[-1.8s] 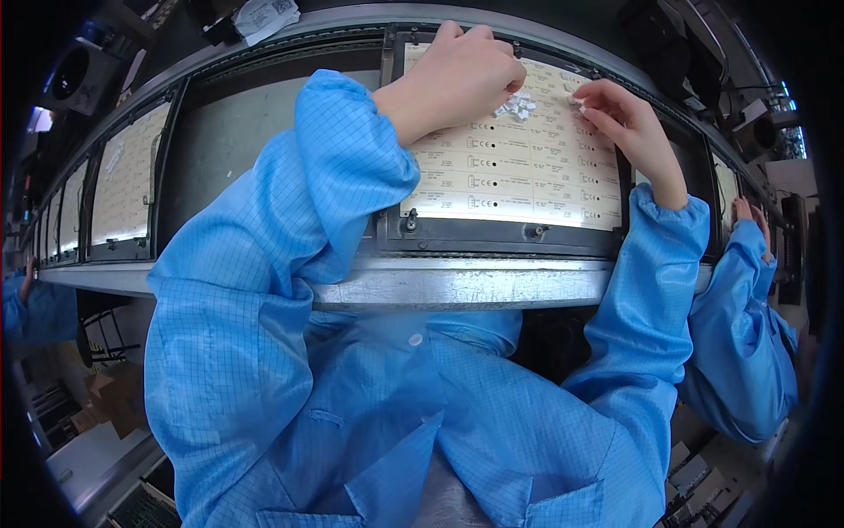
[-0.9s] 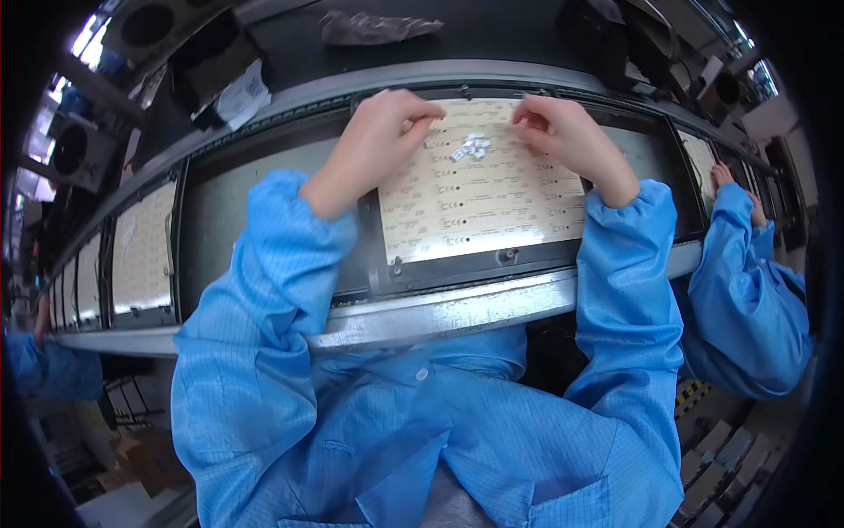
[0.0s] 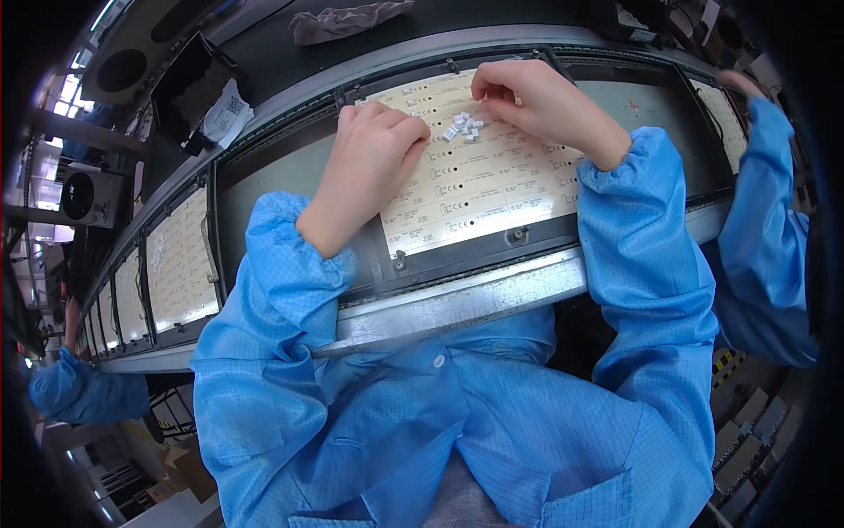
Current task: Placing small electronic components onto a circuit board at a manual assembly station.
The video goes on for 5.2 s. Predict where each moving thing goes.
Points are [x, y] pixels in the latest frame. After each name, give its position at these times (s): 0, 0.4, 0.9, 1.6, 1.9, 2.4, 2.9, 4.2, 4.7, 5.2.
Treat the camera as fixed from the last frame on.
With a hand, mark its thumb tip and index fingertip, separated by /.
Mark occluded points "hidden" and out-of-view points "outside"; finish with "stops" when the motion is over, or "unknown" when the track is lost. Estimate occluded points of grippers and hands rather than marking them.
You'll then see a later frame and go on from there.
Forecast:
small white connector: [479, 102] [485, 94] [503, 87] [547, 117] [545, 117] [544, 113] hidden hidden hidden hidden
small white connector: hidden hidden hidden [470, 128] [435, 117] [438, 122] [438, 145] hidden hidden hidden
small white connector: hidden hidden hidden hidden hidden hidden [498, 131] [559, 125] stops
small white connector: hidden hidden hidden hidden hidden hidden hidden [467, 107] [448, 128] [444, 158]
left hand: [425, 146]/[423, 140] [416, 145]/[416, 142] [434, 143]/[435, 133] [458, 128]/[460, 124] [440, 127]/[441, 113] [428, 126]/[428, 115] [428, 154]/[434, 147] [460, 108]/[458, 98] [439, 130]/[438, 118] [434, 159]/[437, 160]
right hand: [483, 104]/[482, 96] [489, 96]/[487, 88] [507, 92]/[503, 83] [553, 116]/[544, 111] [551, 117]/[544, 108] [548, 113]/[542, 104] [510, 128]/[506, 110] [563, 125]/[556, 120] stops

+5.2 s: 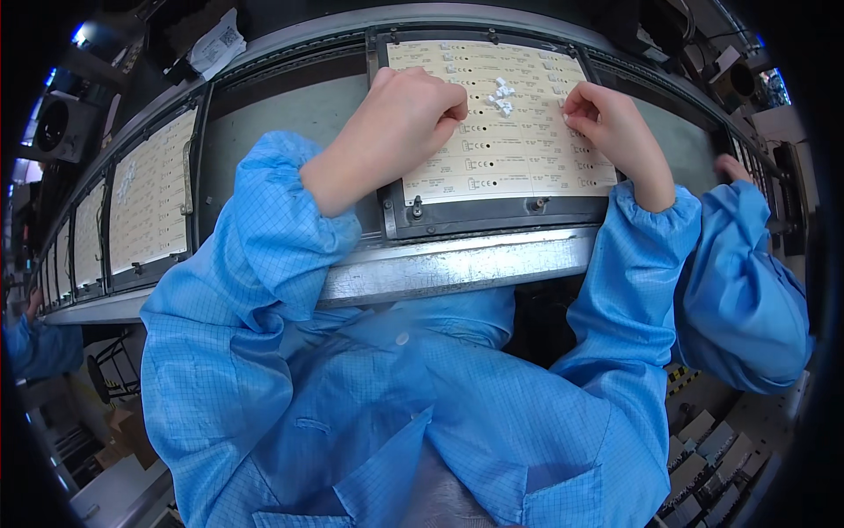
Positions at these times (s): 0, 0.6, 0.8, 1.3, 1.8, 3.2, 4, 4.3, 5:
cream circuit board panel in black carrier: [150, 194] [150, 194] [150, 194] [168, 189] [150, 197] stops
left hand: [452, 118]/[453, 121] [459, 130]/[459, 129] [407, 114]/[414, 88] [114, 239]/[100, 248] [94, 244]/[84, 244] [128, 181]/[133, 173] [129, 166]/[134, 158] stops
right hand: [569, 119]/[570, 112] [570, 102]/[568, 93] [569, 107]/[568, 98] [377, 107]/[364, 104] [384, 98]/[377, 91] [148, 149]/[151, 142] [147, 168]/[148, 167] [142, 157]/[147, 150] [144, 181]/[144, 171]

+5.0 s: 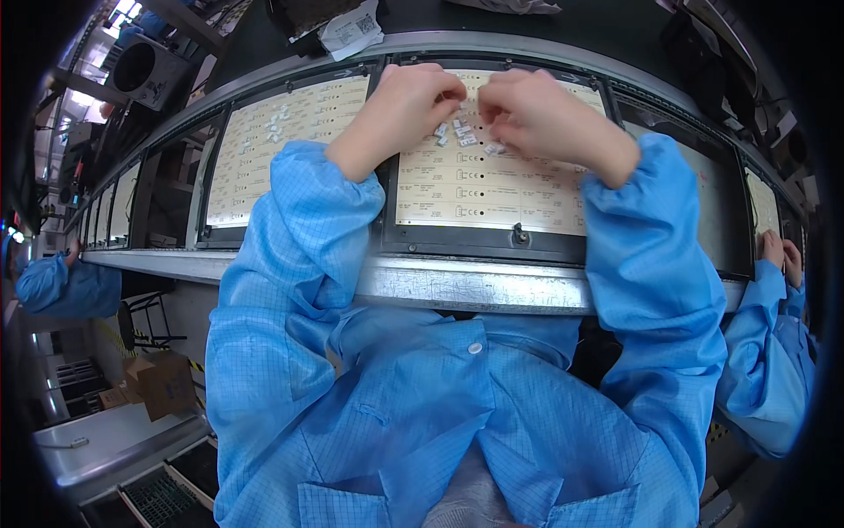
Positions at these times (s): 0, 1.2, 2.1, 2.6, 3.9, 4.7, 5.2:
small white connector: hidden hidden hidden [533, 125] [589, 116] [581, 118] hidden
small white connector: hidden hidden [481, 117] [481, 117] [486, 115] [480, 96] [471, 111]
left hand: [454, 100]/[456, 91] [449, 105]/[447, 100] [479, 98]/[482, 85] [463, 106]/[465, 102] [475, 113]/[480, 108] [475, 101]/[475, 92] [461, 113]/[466, 107]
right hand: [494, 126]/[495, 112] [586, 104]/[579, 93] [550, 112]/[541, 100] [538, 120]/[536, 111] [593, 118]/[588, 108] [583, 126]/[576, 109] [551, 130]/[549, 120]

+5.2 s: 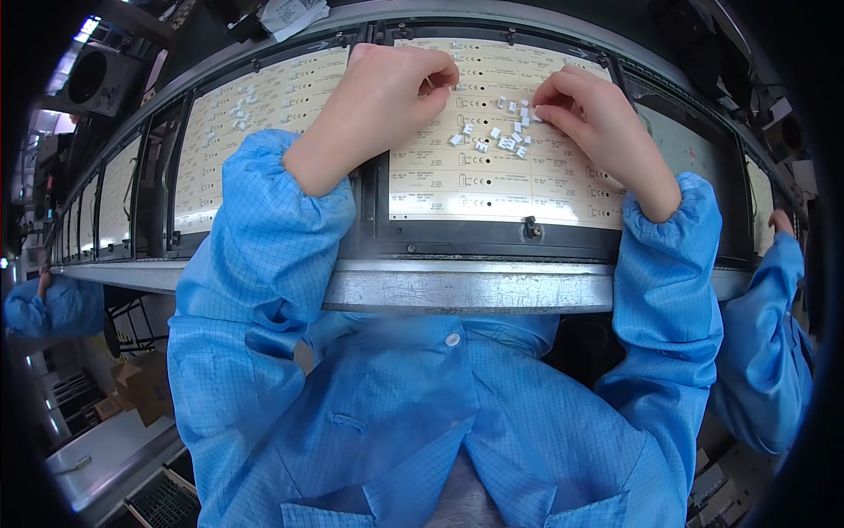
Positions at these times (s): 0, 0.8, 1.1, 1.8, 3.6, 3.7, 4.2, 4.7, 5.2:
small white connector: [452, 87] [463, 101] hidden hidden hidden hidden hidden hidden hidden
small white connector: [534, 114] [561, 85] [565, 82] [596, 117] hidden hidden hidden hidden hidden
small white connector: hidden [470, 128] [470, 128] [473, 123] [472, 93] [472, 102] [488, 115] hidden hidden
small white connector: hidden hidden hidden hidden hidden hidden [564, 95] [583, 86] [600, 79]
left hand: [442, 90]/[446, 83] [455, 96]/[456, 98] [454, 99]/[458, 99] [463, 123]/[467, 118] [457, 91]/[463, 82] [462, 98]/[471, 88] [473, 110]/[481, 106] [481, 109]/[486, 105] [485, 108]/[488, 106]
right hand: [543, 109]/[540, 97] [567, 86]/[557, 77] [572, 86]/[561, 74] [603, 119]/[597, 110] [577, 100]/[571, 86] [551, 100]/[546, 86] [570, 99]/[570, 87] [590, 89]/[587, 79] [609, 85]/[595, 71]

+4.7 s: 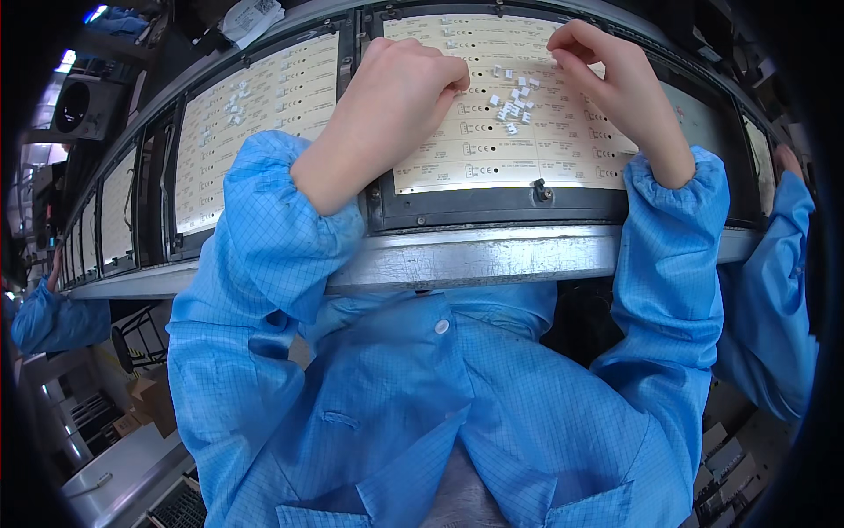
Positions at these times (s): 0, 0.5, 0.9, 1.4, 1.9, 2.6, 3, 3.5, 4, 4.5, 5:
cream circuit board panel in black carrier: [252, 119] [252, 119] [252, 119] [252, 119] [252, 119] [252, 119] [252, 119] [252, 119] [272, 133] [266, 131] [292, 122]
small white connector: [553, 55] [570, 47] [580, 50] [609, 85] [600, 98] [604, 94] hidden hidden hidden hidden hidden
small white connector: hidden hidden hidden hidden [511, 60] [480, 74] [486, 101] hidden hidden hidden hidden
small white connector: hidden hidden hidden hidden hidden hidden [558, 89] [565, 70] [500, 71] [312, 81] [331, 100]
left hand: [453, 87]/[458, 83] [456, 85]/[460, 83] [472, 84]/[476, 78] [507, 63]/[503, 59] [495, 64]/[495, 53] [467, 70]/[475, 61] [472, 100]/[478, 95] [470, 108]/[475, 104] [186, 169]/[159, 161] [197, 130]/[179, 108] [255, 110]/[247, 92]
right hand: [559, 57]/[556, 48] [579, 52]/[565, 41] [591, 54]/[580, 42] [615, 91]/[608, 80] [608, 100]/[601, 90] [605, 102]/[601, 85] [562, 92]/[558, 76] [576, 78]/[568, 66] [518, 72]/[499, 61] [319, 84]/[309, 71] [338, 99]/[333, 91]

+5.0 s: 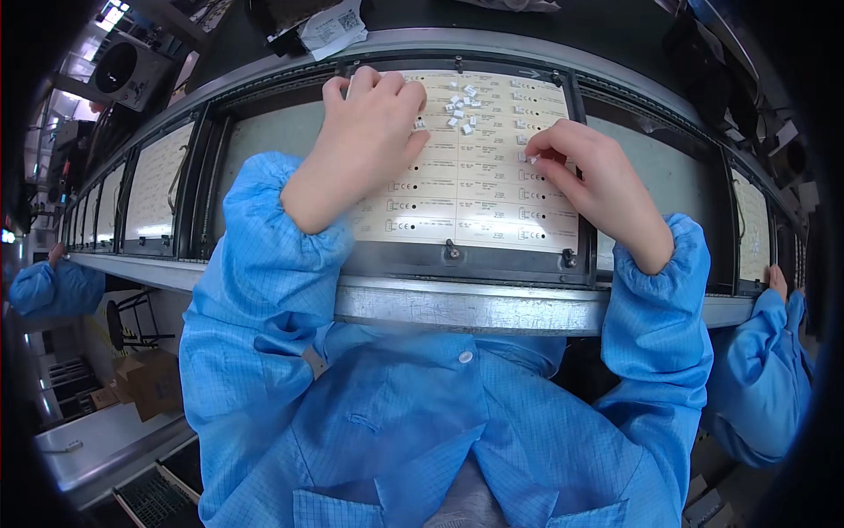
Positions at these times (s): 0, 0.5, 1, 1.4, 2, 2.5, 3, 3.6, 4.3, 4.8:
small white connector: hidden [416, 129] [403, 128] [401, 138] [401, 149] [399, 148] hidden hidden hidden hidden
small white connector: hidden hidden hidden hidden [477, 125] [506, 130] [536, 163] [542, 196] [541, 193] hidden
small white connector: hidden hidden hidden hidden hidden hidden hidden [467, 108] [408, 115] [404, 166]
left hand: [416, 129]/[412, 104] [406, 126]/[408, 120] [392, 127]/[400, 115] [393, 139]/[399, 131] [390, 147]/[394, 147] [389, 149]/[395, 146] [425, 127]/[440, 115] [456, 105]/[460, 96] [394, 120]/[400, 110] [392, 170]/[399, 163]
right hand: [542, 162]/[537, 152] [543, 178]/[536, 168] [549, 178]/[542, 168] [522, 166]/[513, 145] [482, 128]/[485, 119] [514, 136]/[510, 123] [546, 169]/[539, 153] [551, 201]/[544, 189] [555, 193]/[553, 184] [535, 156]/[538, 152]

